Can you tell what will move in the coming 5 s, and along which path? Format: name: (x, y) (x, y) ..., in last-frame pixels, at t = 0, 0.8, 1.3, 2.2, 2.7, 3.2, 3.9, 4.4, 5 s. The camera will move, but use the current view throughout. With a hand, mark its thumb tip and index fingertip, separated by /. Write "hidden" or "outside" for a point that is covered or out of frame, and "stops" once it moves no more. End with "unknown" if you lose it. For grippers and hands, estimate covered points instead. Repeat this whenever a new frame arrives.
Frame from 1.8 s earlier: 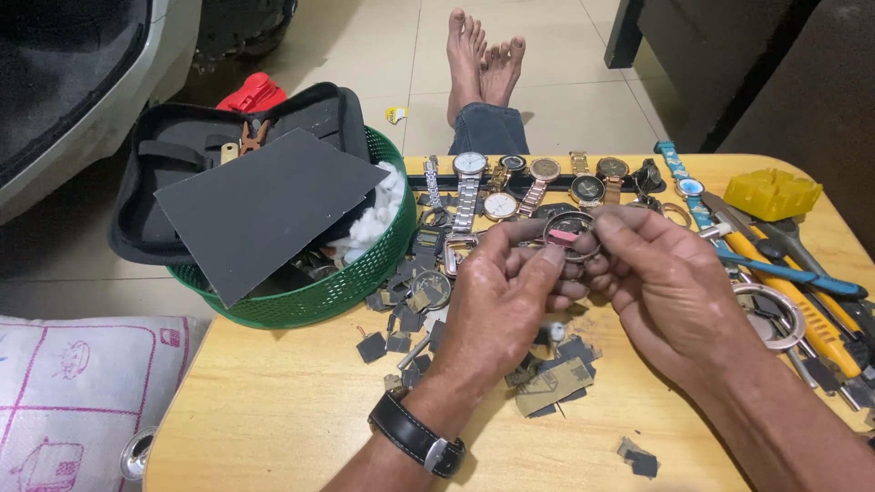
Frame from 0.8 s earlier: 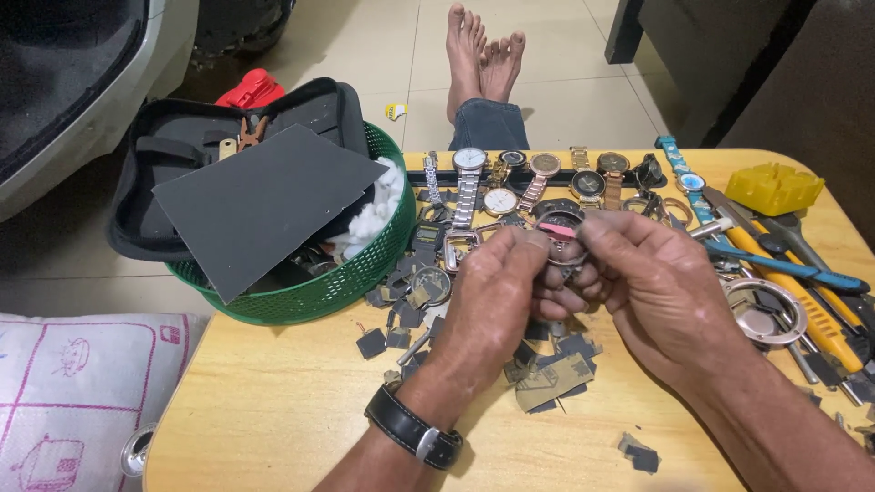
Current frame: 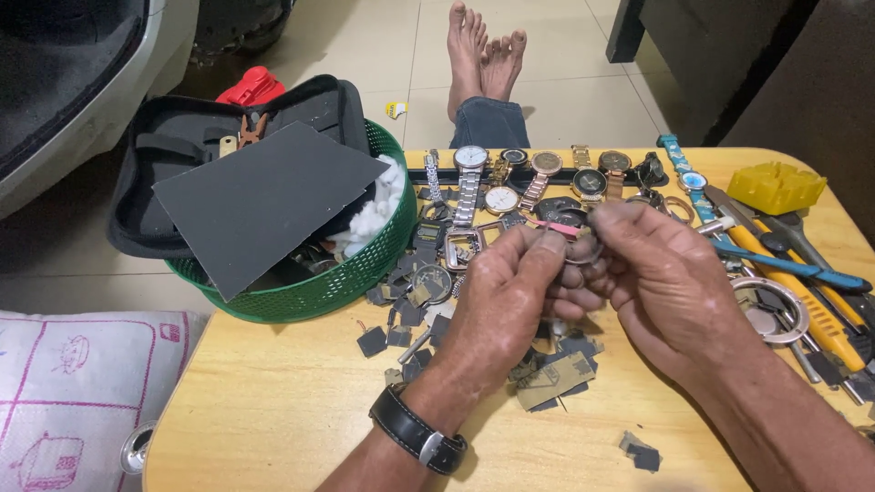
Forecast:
round metal watch case: (576, 236) (565, 235) (562, 238) (552, 266) (553, 267) (564, 253) hidden hidden hidden
left hand: (558, 246)/(573, 252) (562, 251)/(565, 270) (551, 246)/(559, 269) (539, 239)/(555, 280) (538, 223)/(546, 275) (560, 236)/(560, 217) (565, 247)/(579, 264) (563, 241)/(567, 248) (557, 236)/(562, 264)
right hand: (610, 216)/(596, 219) (574, 262)/(561, 240) (577, 265)/(562, 227) (570, 250)/(578, 285) (571, 245)/(579, 286) (577, 257)/(570, 279) (570, 273)/(568, 276) (569, 264)/(564, 246) (574, 272)/(552, 252)

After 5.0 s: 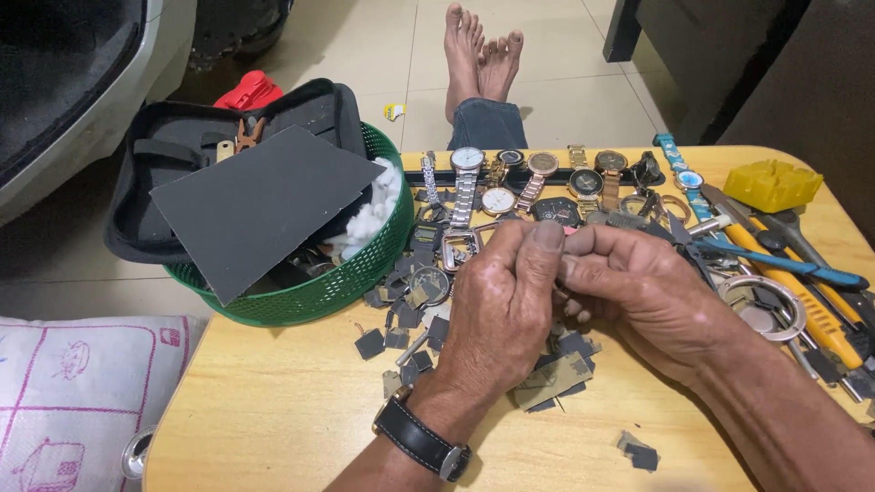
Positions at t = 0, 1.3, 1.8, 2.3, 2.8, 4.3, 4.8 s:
round metal watch case: hidden (551, 271) (552, 264) (558, 275) (552, 275) (561, 253) (563, 268)
left hand: (553, 236)/(559, 264) (535, 229)/(553, 237) (542, 235)/(555, 221) (556, 243)/(563, 223) (543, 225)/(563, 259) (569, 252)/(565, 222) (557, 243)/(572, 243)
right hand: (571, 271)/(550, 252) (563, 255)/(549, 246) (567, 252)/(560, 245) (560, 253)/(553, 280) (557, 261)/(560, 294) (581, 252)/(568, 267) (576, 261)/(565, 269)

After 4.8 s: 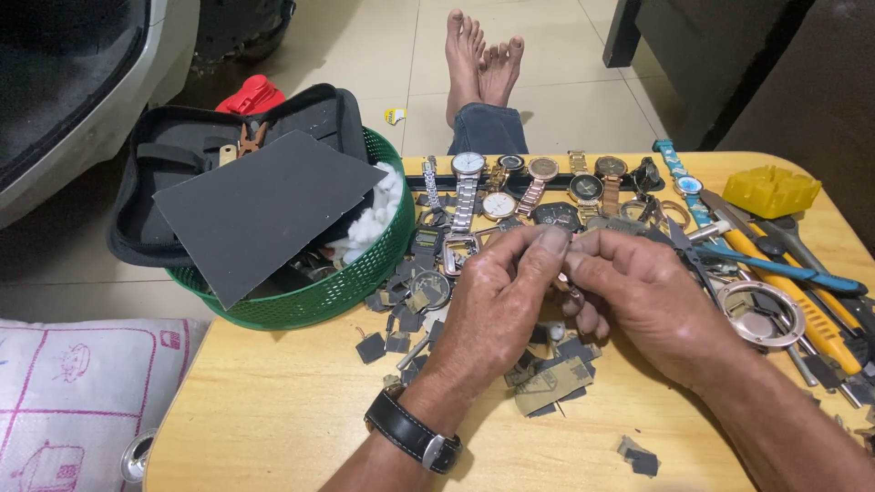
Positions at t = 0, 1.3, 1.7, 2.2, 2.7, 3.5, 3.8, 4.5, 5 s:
round metal watch case: (563, 269) (569, 269) (561, 276) (566, 277) (565, 275) (563, 270) (569, 265) (575, 260) (553, 239)
left hand: (558, 244)/(573, 244) (578, 246)/(567, 239) (557, 241)/(555, 243) (565, 250)/(559, 236) (562, 242)/(575, 254) (558, 231)/(563, 243) (569, 227)/(572, 253) (575, 225)/(575, 220) (601, 255)/(582, 220)
right hand: (576, 263)/(566, 271) (580, 241)/(573, 267) (568, 265)/(559, 256) (574, 268)/(559, 253) (573, 261)/(568, 264) (573, 267)/(557, 248) (578, 252)/(571, 259) (573, 244)/(560, 241) (572, 232)/(555, 243)

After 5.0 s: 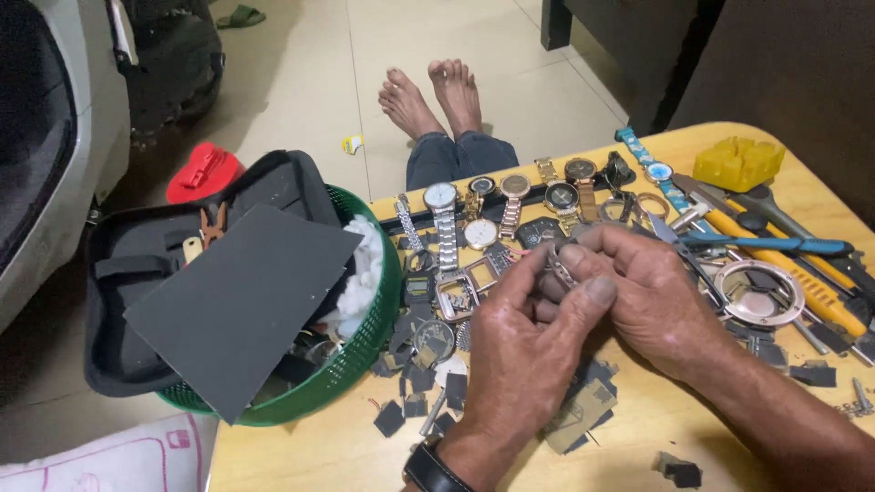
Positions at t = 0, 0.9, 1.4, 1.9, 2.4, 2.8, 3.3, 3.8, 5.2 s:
round metal watch case: (558, 269) (547, 261) (551, 278) (546, 276) (551, 282) (554, 280) (549, 285) (555, 289) (552, 268)
left hand: (605, 292)/(586, 253) (585, 280)/(573, 267) (542, 252)/(557, 290) (537, 247)/(555, 238) (538, 240)/(561, 289) (542, 238)/(566, 283) (529, 232)/(573, 272) (543, 235)/(542, 268) (535, 249)/(531, 241)
right hand: (576, 262)/(559, 270) (566, 264)/(548, 270) (555, 272)/(546, 284) (553, 271)/(533, 271) (560, 270)/(551, 291) (560, 261)/(558, 293) (557, 260)/(558, 296) (563, 274)/(556, 280) (582, 262)/(580, 263)

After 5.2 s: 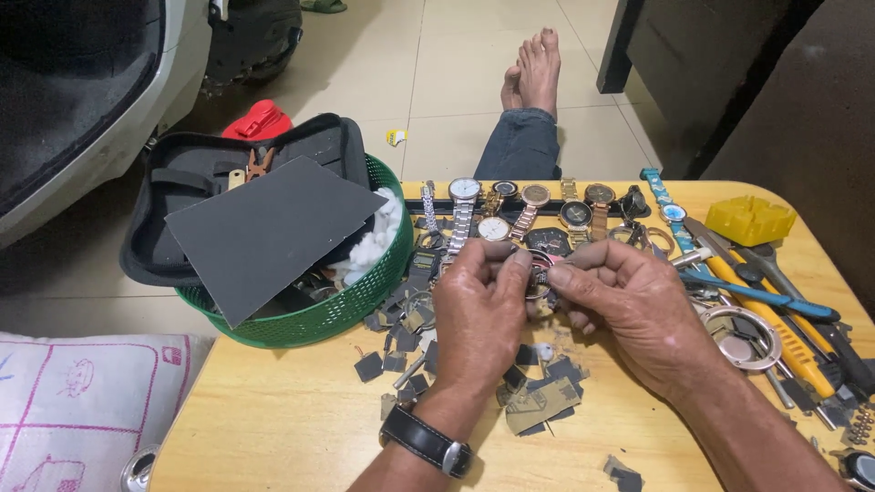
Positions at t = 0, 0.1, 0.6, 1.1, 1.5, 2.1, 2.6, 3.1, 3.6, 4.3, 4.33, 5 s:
round metal watch case: (536, 273) (538, 273) (534, 265) (537, 268) (543, 273) (555, 274) (556, 274) (542, 275) (545, 276) (554, 282) stops
left hand: (519, 255)/(517, 248) (521, 259)/(521, 255) (513, 260)/(523, 233) (516, 260)/(527, 250) (539, 275)/(552, 261) (548, 280)/(560, 259) (549, 280)/(563, 253) (524, 278)/(541, 250) (521, 279)/(534, 247) (528, 292)/(552, 246) (527, 292)/(554, 246) (544, 286)/(552, 259)
right hand: (564, 268)/(563, 269) (561, 267)/(564, 263) (557, 271)/(552, 281) (554, 270)/(548, 295) (563, 280)/(549, 288) (575, 267)/(563, 289) (580, 255)/(565, 284) (571, 273)/(555, 291) (573, 274)/(561, 288) (579, 263)/(566, 279) (580, 261)/(566, 276) (570, 268)/(570, 288)

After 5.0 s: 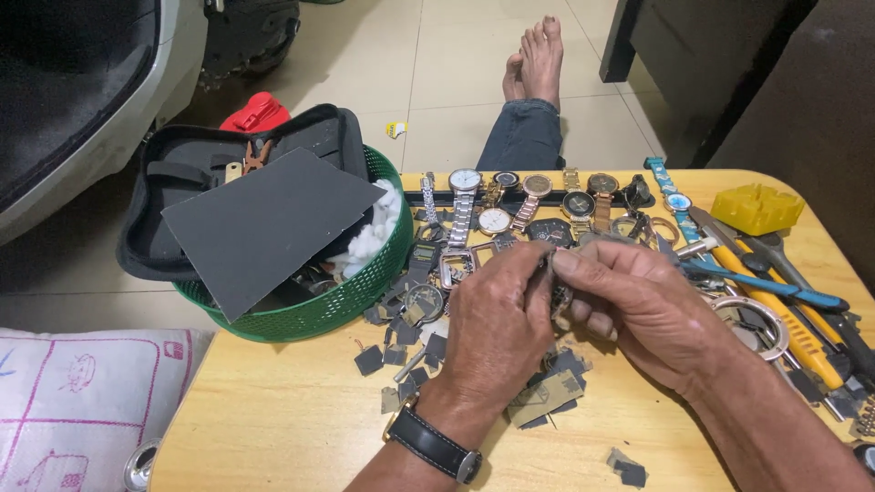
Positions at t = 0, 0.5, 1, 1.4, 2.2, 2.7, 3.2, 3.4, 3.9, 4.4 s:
round metal watch case: (555, 277) (567, 262) (571, 259) (556, 259) (526, 246) (479, 223) (488, 226) (489, 226) (514, 228) (518, 235)
blue toothbrush: (766, 284) (766, 284) (766, 284) (766, 284) (766, 284) (766, 284) (739, 282) (732, 282) (722, 212) (530, 253)
left hand: (545, 278)/(552, 251) (582, 286)/(559, 233) (589, 299)/(555, 211) (542, 257)/(561, 234) (497, 236)/(526, 235) (445, 212)/(463, 226) (454, 213)/(482, 215) (456, 212)/(491, 220) (491, 229)/(508, 215) (486, 222)/(508, 215)
right hand: (571, 260)/(571, 280) (590, 248)/(567, 266) (603, 238)/(589, 259) (581, 235)/(588, 253) (587, 220)/(606, 239) (653, 253)/(656, 253) (708, 275)/(709, 258) (709, 280)/(710, 268) (728, 214)/(756, 194) (572, 256)/(578, 244)

